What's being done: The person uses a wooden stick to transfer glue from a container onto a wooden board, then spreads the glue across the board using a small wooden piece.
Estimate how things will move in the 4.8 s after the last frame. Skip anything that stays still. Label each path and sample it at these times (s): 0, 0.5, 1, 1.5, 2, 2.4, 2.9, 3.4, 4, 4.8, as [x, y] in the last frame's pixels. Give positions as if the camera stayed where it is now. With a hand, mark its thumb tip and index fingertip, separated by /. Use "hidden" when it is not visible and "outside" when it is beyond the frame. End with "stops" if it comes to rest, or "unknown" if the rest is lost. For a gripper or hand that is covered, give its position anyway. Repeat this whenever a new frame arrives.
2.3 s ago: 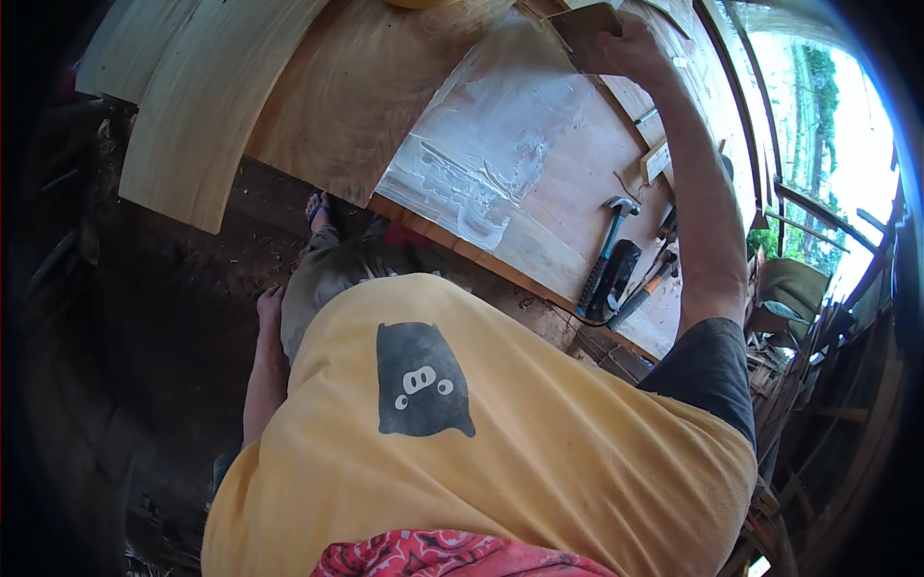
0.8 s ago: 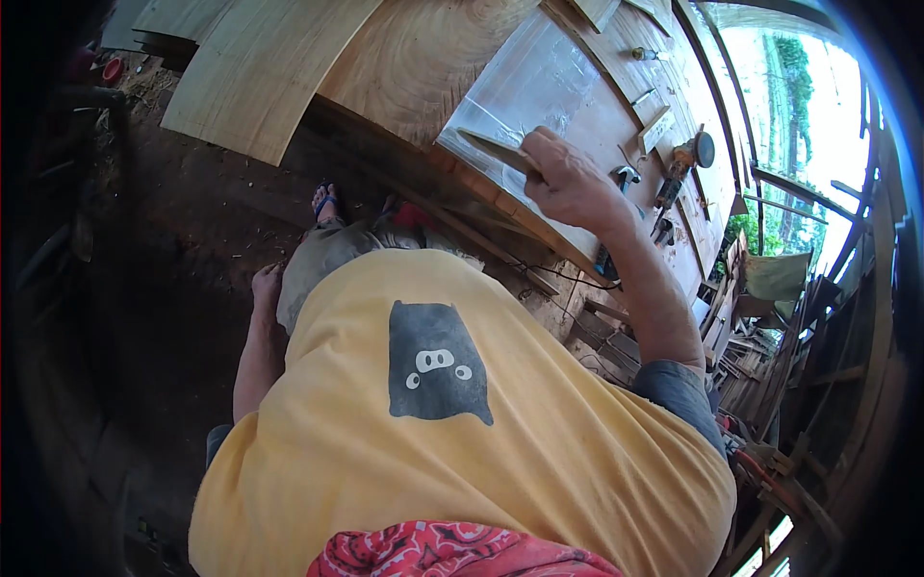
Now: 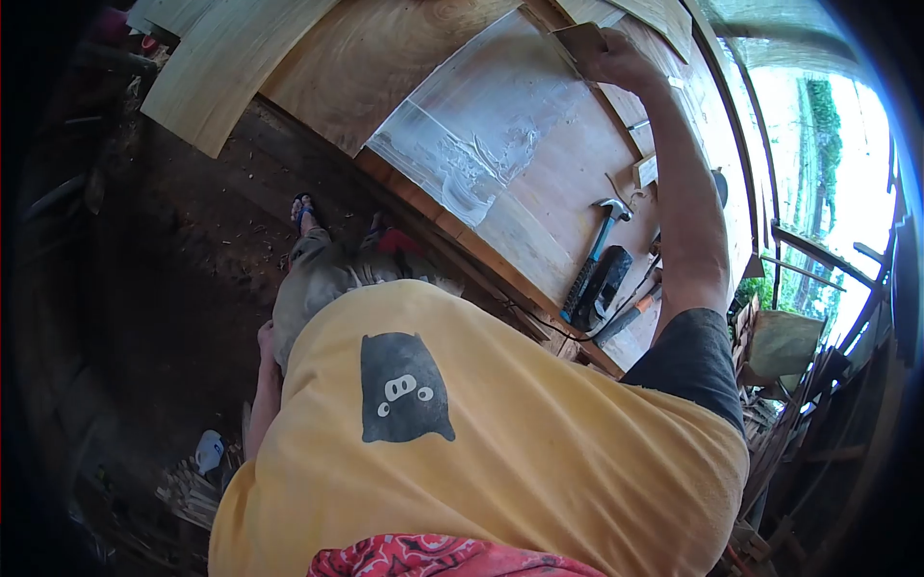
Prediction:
small flat wooden glue spreader: [582, 45] [499, 93] [472, 163] [594, 60] [571, 72] [484, 164] [577, 101] [573, 96] [594, 73] [474, 200]
left hand: [283, 320]/[283, 318] [272, 317]/[270, 315] [249, 304]/[253, 304] [280, 323]/[277, 320] [280, 310]/[277, 308] [264, 311]/[264, 310] [252, 314]/[254, 315] [280, 329]/[279, 328] [265, 314]/[267, 311] [246, 308]/[249, 308]
right hand: [585, 54]/[584, 47] [510, 111]/[525, 102] [503, 182]/[510, 159] [609, 71]/[602, 57] [576, 77]/[587, 82] [500, 191]/[515, 179] [593, 115]/[591, 94] [572, 101]/[589, 105] [597, 84]/[600, 79] [481, 222]/[501, 213]

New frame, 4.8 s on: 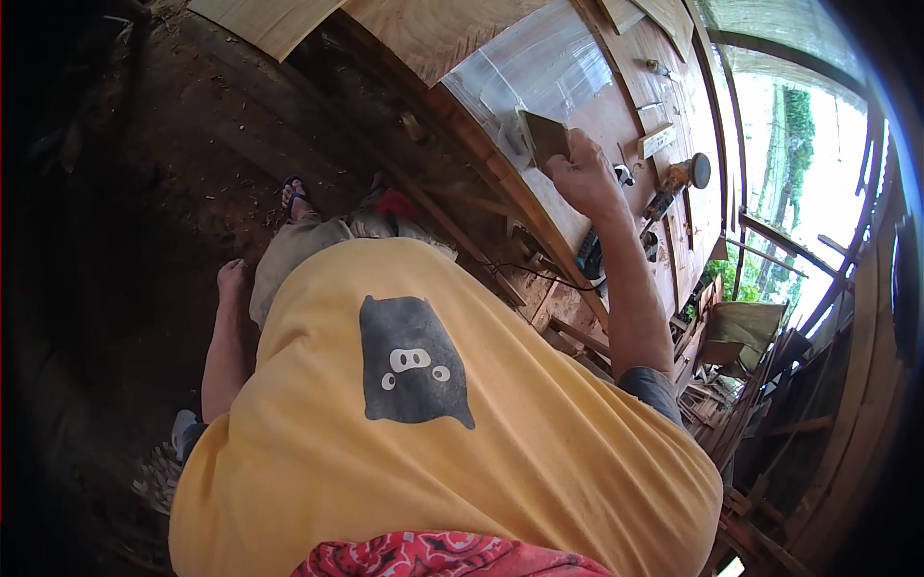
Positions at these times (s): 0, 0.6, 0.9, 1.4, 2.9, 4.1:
small flat wooden glue spreader: [547, 140] [540, 126] [526, 97] [491, 83] [522, 96] [538, 132]
right hand: [554, 158]/[567, 154] [550, 109]/[554, 125] [544, 88]/[541, 88] [498, 95]/[514, 90] [532, 115]/[549, 106] [558, 146]/[562, 130]

